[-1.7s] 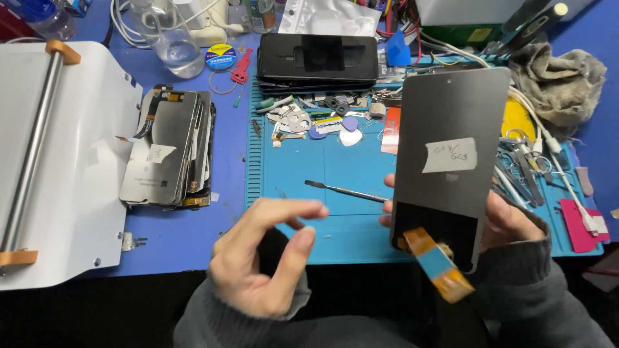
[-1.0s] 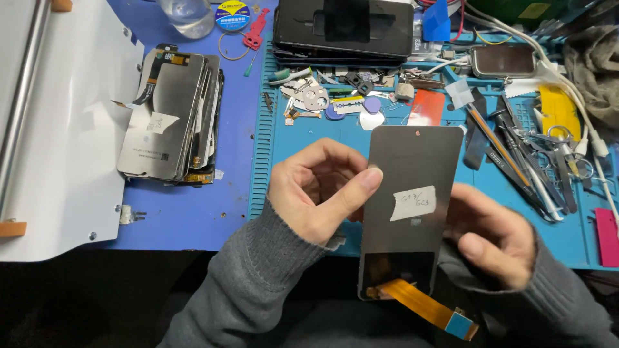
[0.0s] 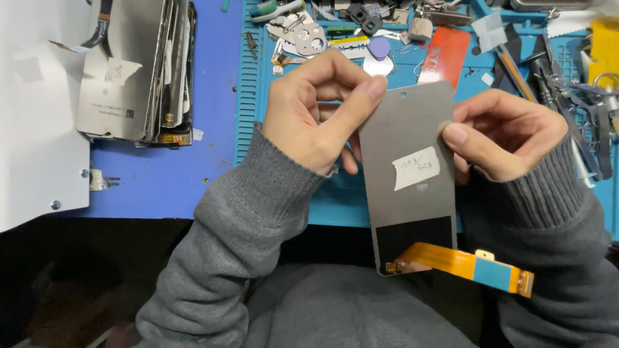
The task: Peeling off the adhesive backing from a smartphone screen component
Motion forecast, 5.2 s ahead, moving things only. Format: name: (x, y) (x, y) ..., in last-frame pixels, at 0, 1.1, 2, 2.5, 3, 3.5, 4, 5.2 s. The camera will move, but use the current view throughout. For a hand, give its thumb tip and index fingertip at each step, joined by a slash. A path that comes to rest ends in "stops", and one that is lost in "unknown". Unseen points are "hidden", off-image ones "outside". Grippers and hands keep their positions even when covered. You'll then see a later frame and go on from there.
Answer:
smartphone screen panel with orange flex cable: (410, 180) (414, 187) (365, 173) (405, 179) (418, 153) (401, 145) (407, 144) (409, 143)
thin metal pry tool: hidden hidden (456, 176) (526, 139) hidden hidden hidden hidden
left hand: (379, 86)/(372, 99) (389, 98)/(383, 108) (307, 69)/(305, 78) (358, 97)/(350, 102) (404, 87)/(373, 43) (389, 56)/(371, 59) (387, 65)/(390, 64) (394, 69)/(397, 63)
right hand: (446, 123)/(448, 126) (474, 100)/(471, 109) (464, 180)/(474, 172) (535, 159)/outside (465, 80)/(471, 85) (449, 86)/(451, 77) (460, 85)/(471, 81) (475, 59)/(485, 70)

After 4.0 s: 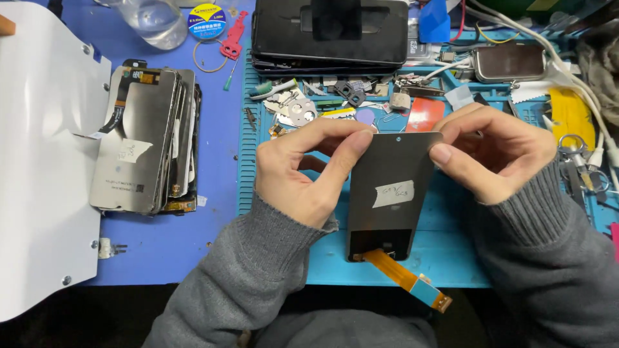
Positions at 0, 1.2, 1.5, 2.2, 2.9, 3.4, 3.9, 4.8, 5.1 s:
smartphone screen panel with orange flex cable: (390, 199) (392, 197) (404, 191) (395, 199) (382, 190) (399, 171) (406, 146) (409, 100) (417, 96)
left hand: (365, 138)/(368, 136) (372, 140)/(374, 134) (374, 139)/(380, 136) (373, 144)/(370, 152) (356, 125)/(355, 126) (371, 140)/(366, 151) (370, 130)/(364, 112) (369, 135)/(366, 116) (375, 140)/(367, 103)
right hand: (432, 147)/(441, 144) (442, 126)/(452, 134) (441, 119)/(455, 121) (439, 127)/(450, 133) (416, 139)/(427, 134) (440, 116)/(448, 118) (443, 122)/(446, 128) (445, 123)/(452, 130) (453, 119)/(461, 125)

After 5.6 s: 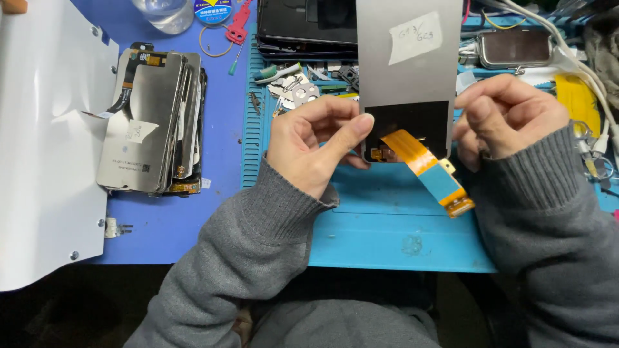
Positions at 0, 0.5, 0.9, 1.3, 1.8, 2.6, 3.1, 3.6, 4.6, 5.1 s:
smartphone screen panel with orange flex cable: (408, 58) (424, 55) (423, 53) (438, 60) (415, 97) (484, 81) (527, 62) (501, 85) (404, 134) (400, 166)
left hand: (369, 122)/(365, 124) (368, 121)/(378, 100) (375, 135)/(373, 94) (373, 131)/(383, 97) (373, 124)/(372, 128) (370, 128)/(388, 94) (478, 216)/(471, 160) (426, 145)/(446, 74) (417, 175)/(398, 115) (409, 167)/(400, 120)
right hand: (468, 97)/(458, 104) (461, 106)/(465, 112) (477, 113)/(465, 98) (461, 102)/(470, 119) (450, 135)/(461, 144) (499, 104)/(513, 131) (549, 78)/(550, 111) (455, 151)/(467, 154) (457, 116)/(444, 85) (429, 146)/(437, 141)

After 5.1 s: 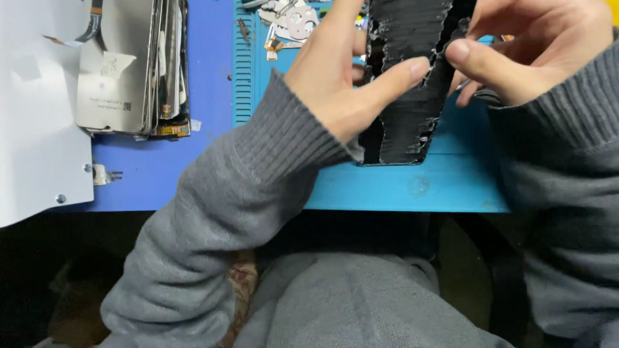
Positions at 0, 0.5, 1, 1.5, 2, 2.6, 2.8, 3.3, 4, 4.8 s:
smartphone screen panel with orange flex cable: (408, 72) (409, 77) (405, 67) (402, 70) (406, 61) stops
left hand: (420, 66)/(410, 1) (433, 19)/outside (424, 4)/outside (422, 7)/outside outside outside outside outside outside outside
right hand: (445, 44)/(455, 39) (450, 52)/(462, 7) (464, 35)/(459, 0) outside outside outside outside outside outside outside

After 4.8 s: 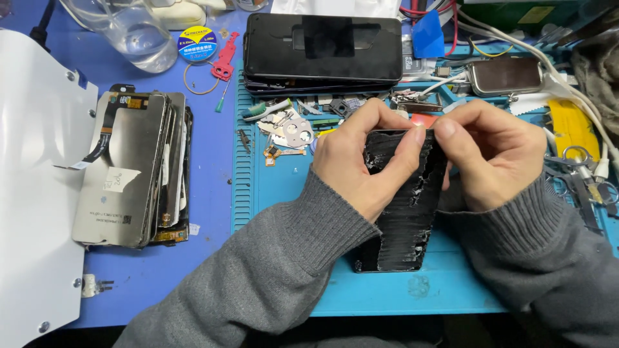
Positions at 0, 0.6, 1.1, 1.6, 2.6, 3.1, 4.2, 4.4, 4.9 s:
left hand: (419, 135)/(410, 135) (422, 135)/(408, 138) (419, 134)/(408, 137) (411, 126)/(408, 143) (411, 128)/(420, 135) stops
right hand: (440, 122)/(433, 134) (459, 128)/(434, 130) (449, 132)/(433, 134) (431, 138)/(433, 134) (432, 129)/(434, 140) (427, 134)/(428, 137) (443, 129)/(433, 139) (427, 133)/(428, 138) (427, 133)/(428, 140)

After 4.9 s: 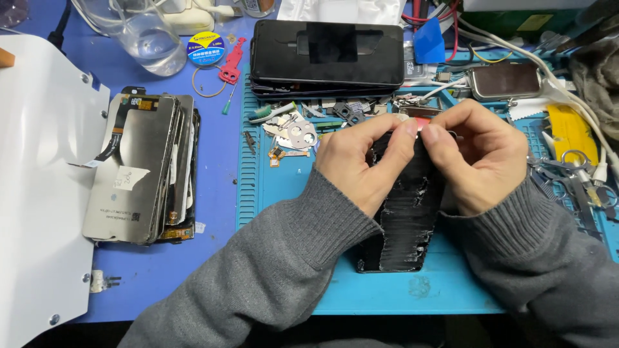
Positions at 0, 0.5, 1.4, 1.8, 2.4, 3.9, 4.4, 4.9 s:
left hand: (412, 128)/(423, 129) (408, 125)/(422, 128) (411, 126)/(425, 129) (406, 124)/(423, 137) (406, 131)/(404, 145) (427, 127)/(399, 147) (407, 112)/(397, 119) (412, 139)/(405, 144)
right hand: (428, 130)/(430, 138) (434, 147)/(433, 134) (428, 131)/(434, 135) (435, 149)/(433, 132) (429, 144)/(432, 131) (428, 141)/(432, 127) (430, 143)/(433, 130) (430, 147)/(434, 132)

